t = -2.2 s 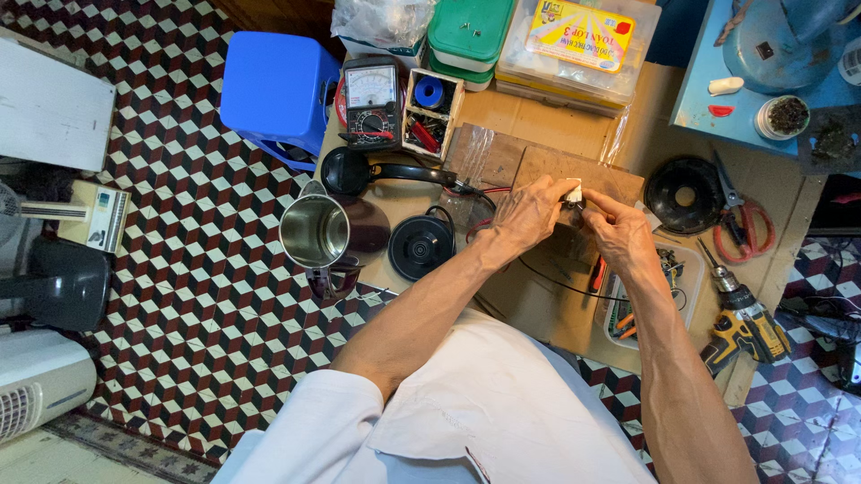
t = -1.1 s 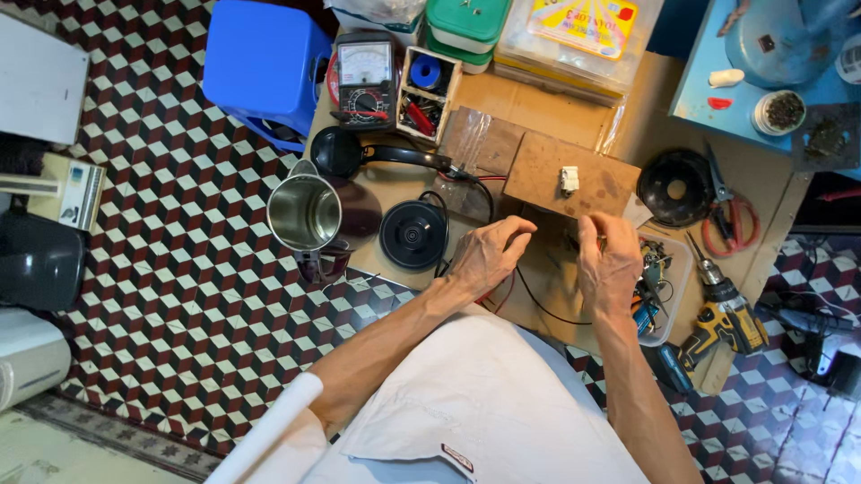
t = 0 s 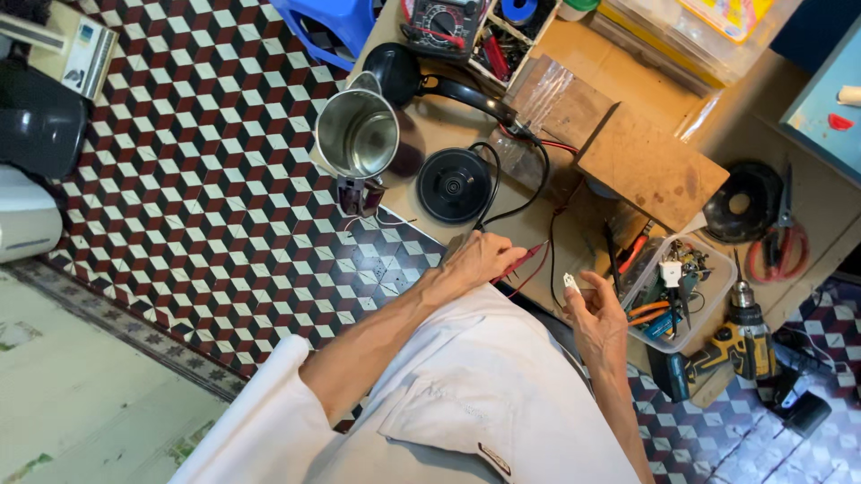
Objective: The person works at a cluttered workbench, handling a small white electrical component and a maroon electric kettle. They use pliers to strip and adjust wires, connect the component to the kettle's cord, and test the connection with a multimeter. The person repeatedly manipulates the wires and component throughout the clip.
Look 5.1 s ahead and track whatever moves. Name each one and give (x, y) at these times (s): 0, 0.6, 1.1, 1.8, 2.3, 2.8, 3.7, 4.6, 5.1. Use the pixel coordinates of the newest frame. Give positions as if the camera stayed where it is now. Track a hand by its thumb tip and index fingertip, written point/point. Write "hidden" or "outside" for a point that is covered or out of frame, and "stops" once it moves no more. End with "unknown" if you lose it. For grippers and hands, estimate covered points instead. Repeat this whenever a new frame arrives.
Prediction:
small white switch component: (570, 282) (554, 278) (519, 311) (428, 301) (527, 318) (596, 340) (697, 373) hidden hidden
maroon electric kettle body: (369, 142) (369, 142) (369, 142) (360, 127) (360, 100) (661, 155) (679, 111) (661, 120) (713, 89)
wooden block: (652, 167) (652, 167) (652, 167) (652, 167) (652, 167) (652, 167) (771, 312) outside outside
round metal tin of flux: hidden (611, 177) (611, 177) (611, 177) (611, 177) (611, 177) (611, 177) (626, 180) (686, 213)
left hand: (517, 251)/(503, 259) (388, 253)/(382, 239) (340, 238)/(337, 227) (360, 207)/(357, 193) (384, 99)/(410, 101) (652, 119)/(648, 126) (660, 74)/(640, 89) (665, 60)/(640, 96) (698, 37)/(681, 75)
right hand: (571, 290)/(581, 276) (547, 285)/(554, 271) (531, 295)/(520, 293) (420, 270)/(411, 273) (539, 279)/(528, 275) (705, 245)/(689, 244) (726, 347)/(705, 339) (660, 196)/(665, 197) (706, 227)/(692, 239)

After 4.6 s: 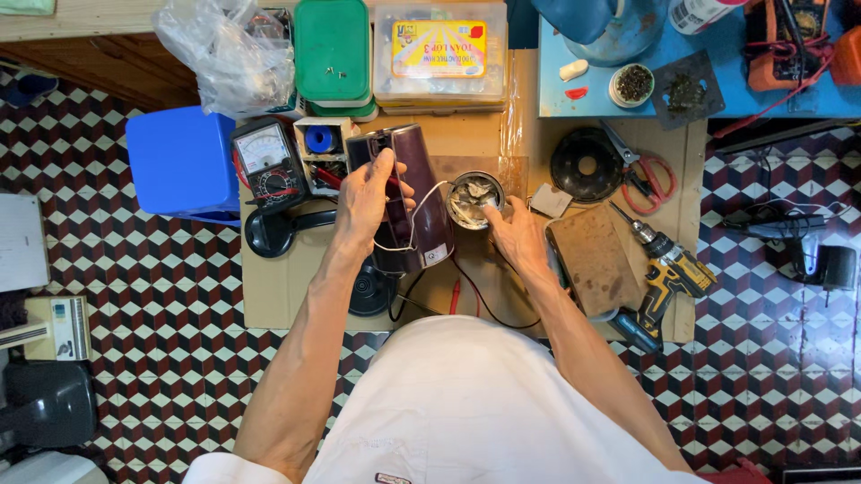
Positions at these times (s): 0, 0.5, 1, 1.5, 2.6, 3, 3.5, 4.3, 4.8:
small white switch component: hidden hidden hidden hidden (536, 309) (568, 294) (506, 275) (388, 238) (387, 236)
maroon electric kettle body: (402, 198) (419, 161) (451, 177) (456, 186) (445, 165) stops
wooden block: (595, 259) (595, 259) (595, 259) (595, 259) (595, 259) (595, 259) (595, 259) (588, 247) (649, 261)
round metal tin of flux: (475, 200) (533, 200) (539, 202) (541, 205) (532, 202) stops
left hand: (385, 152)/(402, 170) (395, 124)/(421, 138) (443, 124)/(459, 143) (445, 138)/(471, 149) (425, 144)/(423, 135) (408, 172)/(410, 169) (419, 235)/(421, 231) (389, 207)/(393, 206) (386, 205)/(389, 201)
right hand: (493, 207)/(507, 199) (548, 205)/(551, 216) (556, 215)/(555, 224) (548, 218)/(542, 216) (531, 286)/(529, 292) (570, 273)/(565, 269) (457, 268)/(461, 252) (560, 282)/(620, 235) (621, 302)/(690, 250)

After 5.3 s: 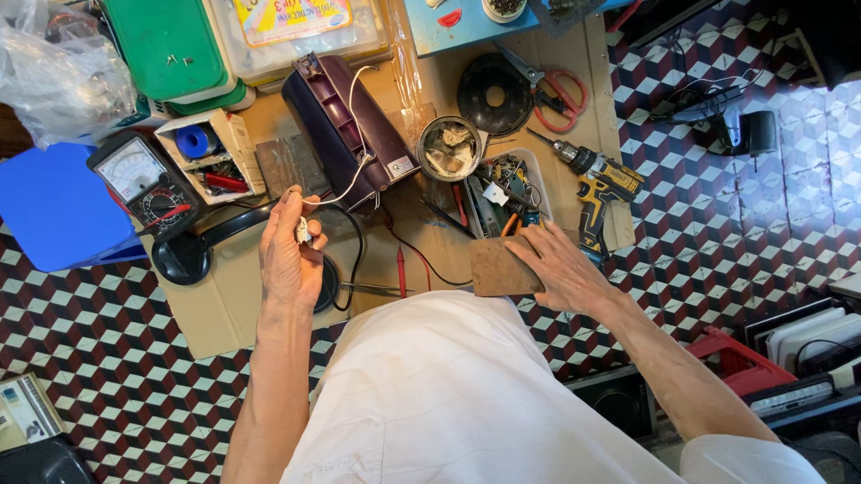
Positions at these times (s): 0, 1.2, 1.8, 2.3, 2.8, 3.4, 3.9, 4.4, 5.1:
small white switch component: (303, 231) (294, 233) (285, 232) (277, 233) (292, 239) (305, 255) (303, 252) hidden hidden
wooden block: (511, 266) (468, 270) (517, 229) (527, 211) (511, 218) (527, 200) stops
round metal tin of flux: (449, 148) (449, 148) (449, 148) (449, 148) (449, 148) (437, 143) (410, 115) stops
left hand: (291, 198)/(295, 192) (279, 199)/(282, 195) (272, 200)/(277, 195) (267, 198)/(274, 195) (285, 206)/(291, 203) (294, 220)/(305, 219) (291, 218)/(300, 215) (297, 220)/(308, 217) (327, 190)/(334, 183)
right hand: (537, 298)/(506, 240) (483, 305)/(460, 250) (537, 264)/(517, 207) (548, 250)/(519, 192) (538, 250)/(504, 200) (433, 181)/(450, 100) (410, 162)/(420, 71) (455, 179)/(463, 172) (450, 172)/(466, 164)

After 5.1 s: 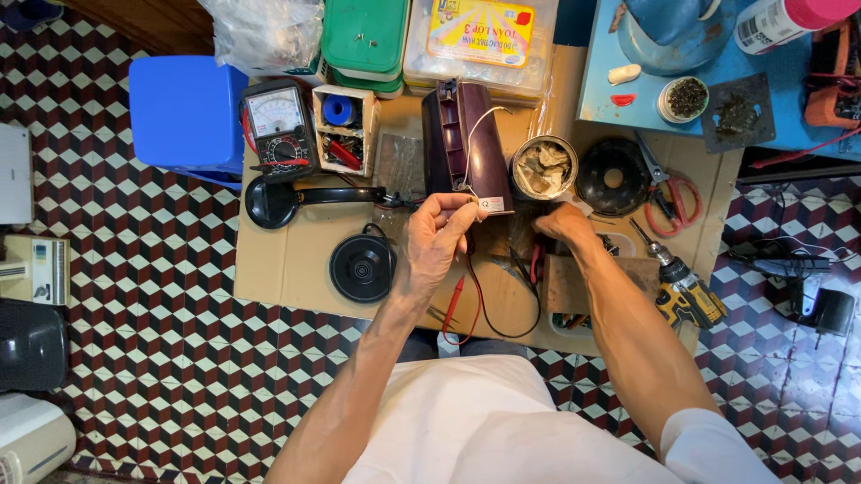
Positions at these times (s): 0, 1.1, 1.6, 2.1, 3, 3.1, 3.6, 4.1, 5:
red and black needle-nose pliers: (537, 255) (612, 204) (549, 168) (545, 164) (551, 172) (551, 174) (555, 176) (560, 178) (561, 178)
left hand: (470, 207)/(473, 202) (532, 133)/(530, 129) (527, 132)/(525, 123) (526, 130)/(524, 123) (533, 136)/(529, 130) (533, 138)/(530, 132) (537, 144)/(532, 136) (536, 144)/(534, 137) (525, 151)/(533, 142)
right hand: (536, 226)/(553, 225) (580, 228)/(565, 213) (531, 196)/(504, 199) (529, 194)/(500, 200) (532, 203)/(511, 217) (534, 206)/(512, 219) (534, 209)/(518, 227) (541, 210)/(518, 221) (549, 212)/(524, 227)

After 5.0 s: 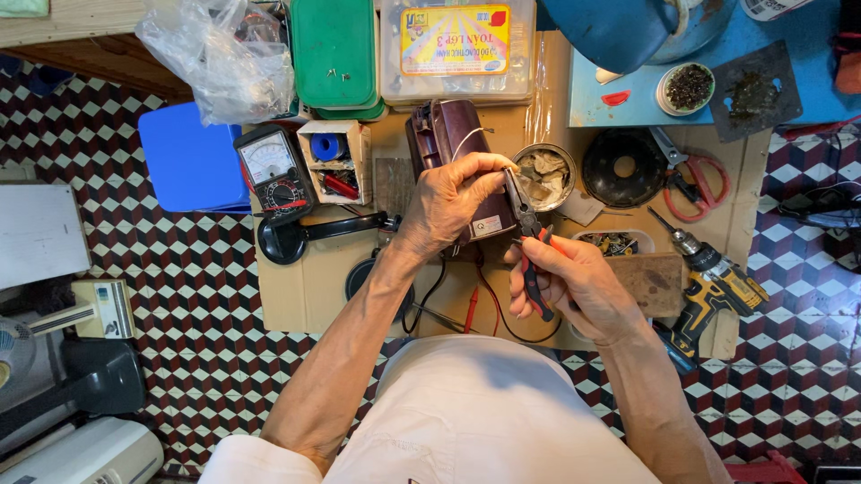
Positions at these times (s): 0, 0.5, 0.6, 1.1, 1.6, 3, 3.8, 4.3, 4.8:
small white switch component: hidden hidden hidden hidden hidden (465, 176) (488, 187) (486, 192) (483, 198)
red and black needle-nose pliers: (530, 230) (532, 235) (533, 234) (533, 229) (529, 228) (550, 214) (583, 143) (574, 137) (579, 155)
left hand: (501, 180)/(510, 168) (505, 182)/(516, 167) (505, 183)/(514, 170) (500, 178)/(506, 170) (492, 177)/(501, 170) (508, 165)/(506, 156) (524, 177)/(515, 159) stops
right hand: (535, 243)/(513, 259) (532, 249)/(517, 264) (532, 248)/(516, 264) (537, 241)/(517, 260) (539, 243)/(519, 263) (539, 223)/(524, 227) (539, 168)/(554, 148) (538, 173)/(552, 159) (540, 182)/(549, 169)

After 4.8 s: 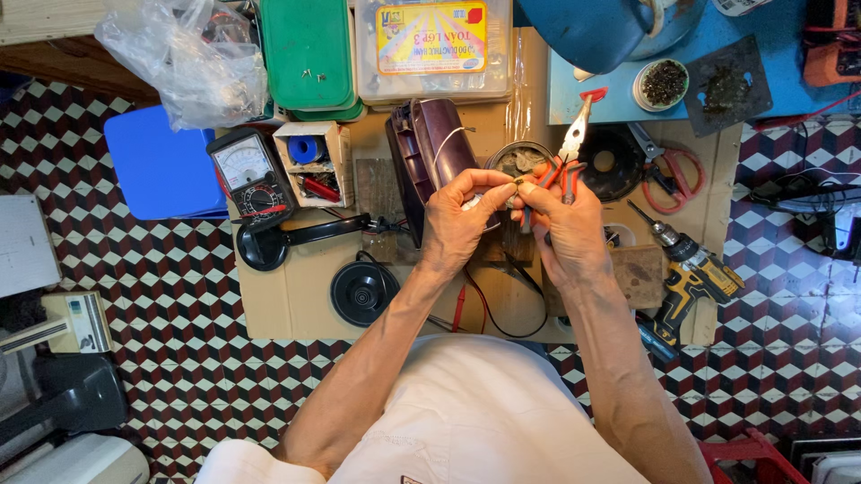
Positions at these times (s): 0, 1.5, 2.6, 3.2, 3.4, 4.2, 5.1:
small white switch component: (471, 203) hidden hidden hidden (448, 221) hidden (455, 174)
red and black needle-nose pliers: (566, 157) (493, 240) (482, 252) (480, 251) (486, 248) (534, 239) (506, 224)
left hand: (508, 187)/(512, 179) (466, 182)/(480, 176) (453, 198)/(466, 191) (453, 196)/(467, 191) (448, 189)/(471, 182) (469, 147)/(466, 135) (492, 160)/(495, 151)
right hand: (528, 185)/(536, 172) (493, 254)/(466, 253) (482, 272)/(461, 281) (482, 272)/(460, 281) (486, 266)/(464, 273) (532, 245)/(503, 253) (506, 244)/(482, 252)

